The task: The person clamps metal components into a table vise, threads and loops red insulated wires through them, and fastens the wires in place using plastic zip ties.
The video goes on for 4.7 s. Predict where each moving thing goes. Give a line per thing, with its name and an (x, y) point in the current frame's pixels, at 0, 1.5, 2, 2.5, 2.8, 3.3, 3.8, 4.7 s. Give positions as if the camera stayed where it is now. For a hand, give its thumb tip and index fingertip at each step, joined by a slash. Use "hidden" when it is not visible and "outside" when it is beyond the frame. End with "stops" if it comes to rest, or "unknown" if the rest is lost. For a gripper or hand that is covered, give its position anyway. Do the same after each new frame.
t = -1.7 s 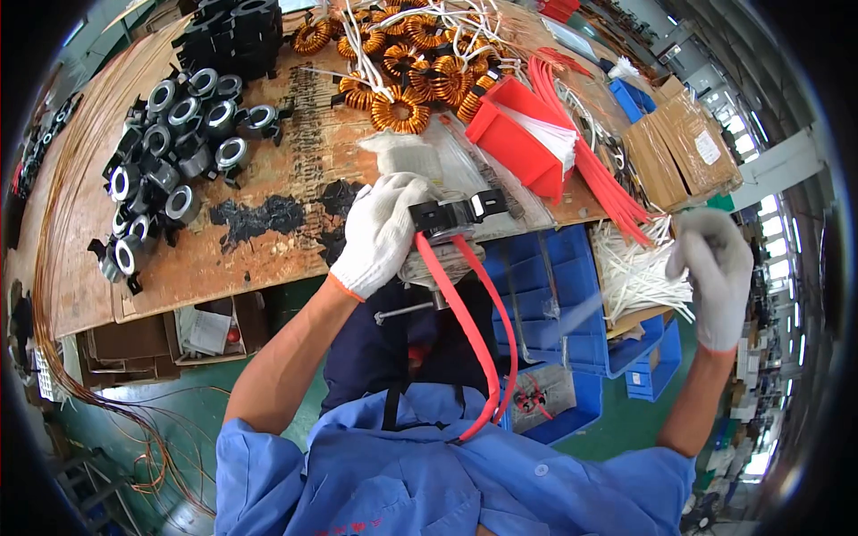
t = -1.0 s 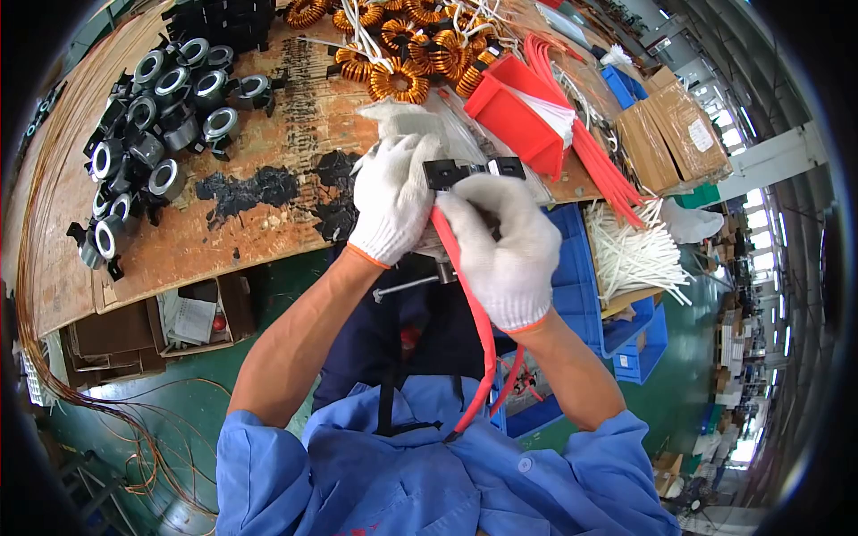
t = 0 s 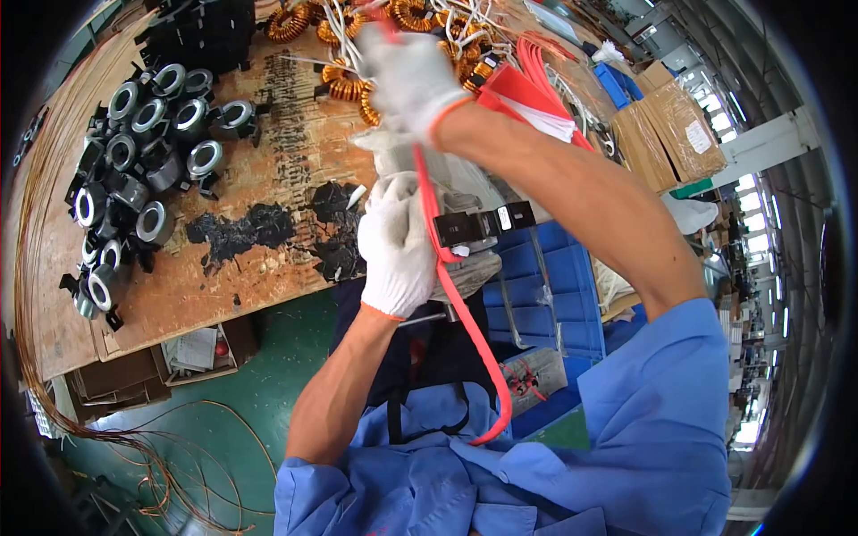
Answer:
red insulated wire: (430, 208) hidden (427, 179) (415, 181) (413, 184) (421, 185) (413, 191) (414, 192)

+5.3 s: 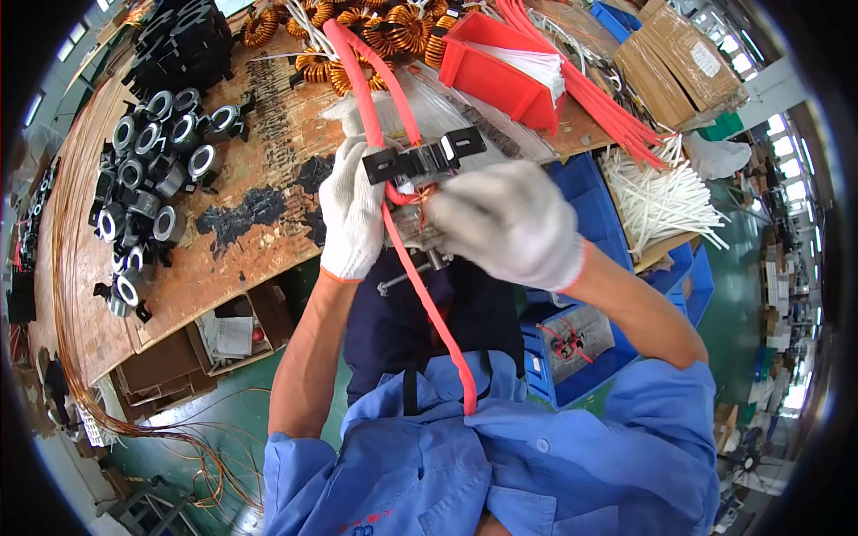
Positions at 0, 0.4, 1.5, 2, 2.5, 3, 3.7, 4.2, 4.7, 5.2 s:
red insulated wire: (373, 131) (369, 118) (381, 136) (434, 197) (389, 204) (378, 176) (380, 170) stops
white plastic zip tie: (406, 188) (406, 188) (406, 188) (406, 188) hidden hidden (352, 176) (348, 193) (351, 171) (323, 179)
left hand: (379, 159)/(392, 156) (374, 156)/(387, 144) (374, 156)/(389, 152) (372, 159)/(390, 155) (369, 158)/(392, 157) (371, 210)/(349, 168) (338, 172)/(337, 200) (318, 195)/(316, 224) (327, 154)/(339, 182) (273, 177)/(294, 214)
right hand: (455, 227)/(436, 205) (589, 361)/(559, 335) (581, 297)/(562, 338) (455, 242)/(477, 226) (387, 203)/(394, 195) (395, 202)/(401, 192) (393, 201)/(398, 185) (384, 209)/(386, 190) (390, 198)/(392, 187) (390, 200)/(390, 179)

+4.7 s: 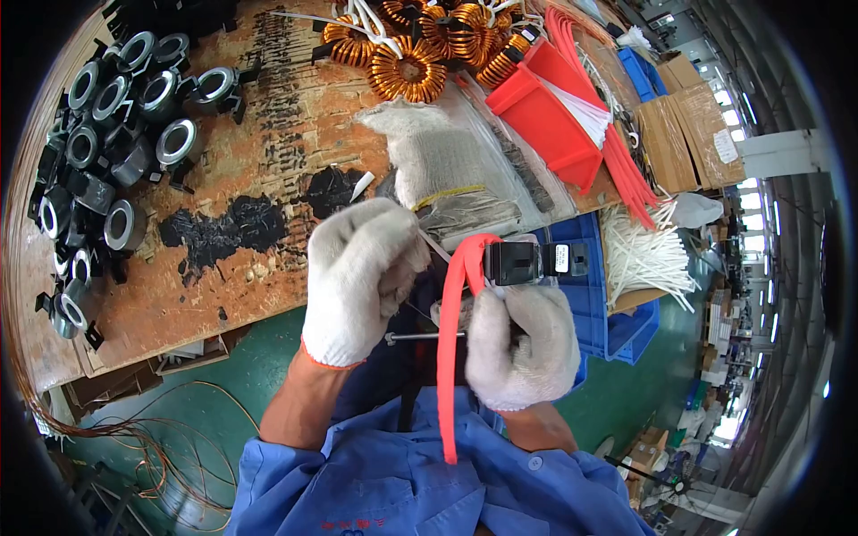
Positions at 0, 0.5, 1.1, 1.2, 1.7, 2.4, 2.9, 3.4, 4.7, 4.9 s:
red insulated wire: (471, 253) (476, 256) (471, 258) (472, 258) (474, 262) (474, 262) (474, 262) (474, 262) (481, 285) (469, 280)
white plastic zip tie: (436, 248) (416, 273) (445, 303) (447, 301) (461, 297) (457, 303) (498, 291) (471, 298) (537, 243) (549, 260)
left hand: (402, 212)/(410, 255) (369, 289)/(366, 317) (419, 328)/(415, 313) (425, 326)/(419, 310) (444, 324)/(435, 306) (454, 334)/(451, 307) (439, 339)/(440, 306) (450, 335)/(447, 331) (476, 294)/(479, 224) (484, 308)/(489, 226)
right hand: (478, 294)/(495, 293) (481, 301)/(507, 293) (469, 300)/(489, 290) (467, 302)/(487, 293) (461, 314)/(476, 307) (458, 327)/(466, 303) (499, 309)/(529, 284) (482, 317)/(505, 293) (413, 446)/(412, 446) (491, 385)/(480, 401)

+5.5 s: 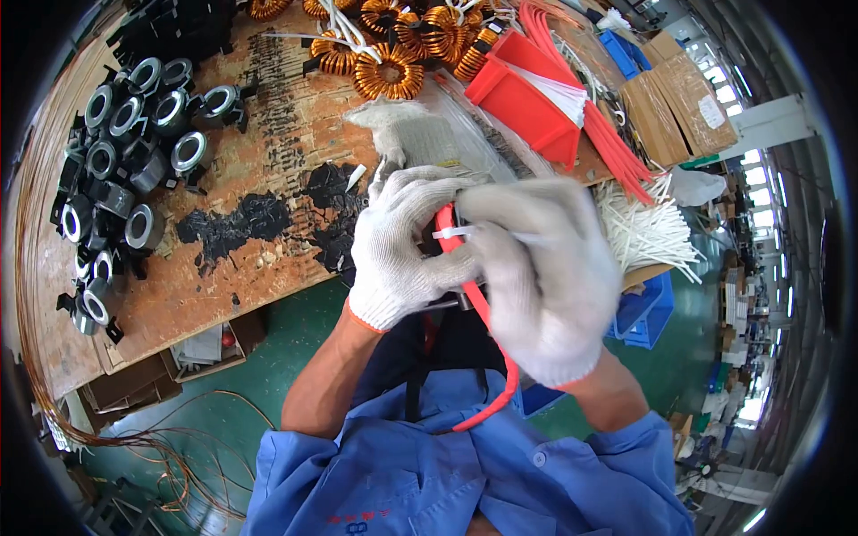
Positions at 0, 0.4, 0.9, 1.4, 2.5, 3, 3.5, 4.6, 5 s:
red insulated wire: (446, 225) (450, 242) (467, 227) (478, 240) (480, 250) (513, 270) (506, 270) (468, 205) (460, 165)
white plastic zip tie: (489, 232) (446, 231) (443, 126) (409, 163) (499, 226) (487, 212) stops
left hand: (482, 247)/(467, 187) (490, 246)/(483, 195) (508, 183)/(460, 179) (511, 200)/(474, 191) (493, 257)/(484, 193) (534, 383)/(541, 346) (579, 382)/(539, 367) (667, 160)/(633, 55) outside/(501, 40)
right hand: (464, 245)/(497, 179) (324, 246)/(332, 272) (503, 298)/(497, 300) (512, 333)/(506, 339) (512, 342)/(506, 353) (589, 416)/(586, 407) (775, 328)/(780, 325) (471, 68)/(442, 94) (533, 257)/(538, 243)

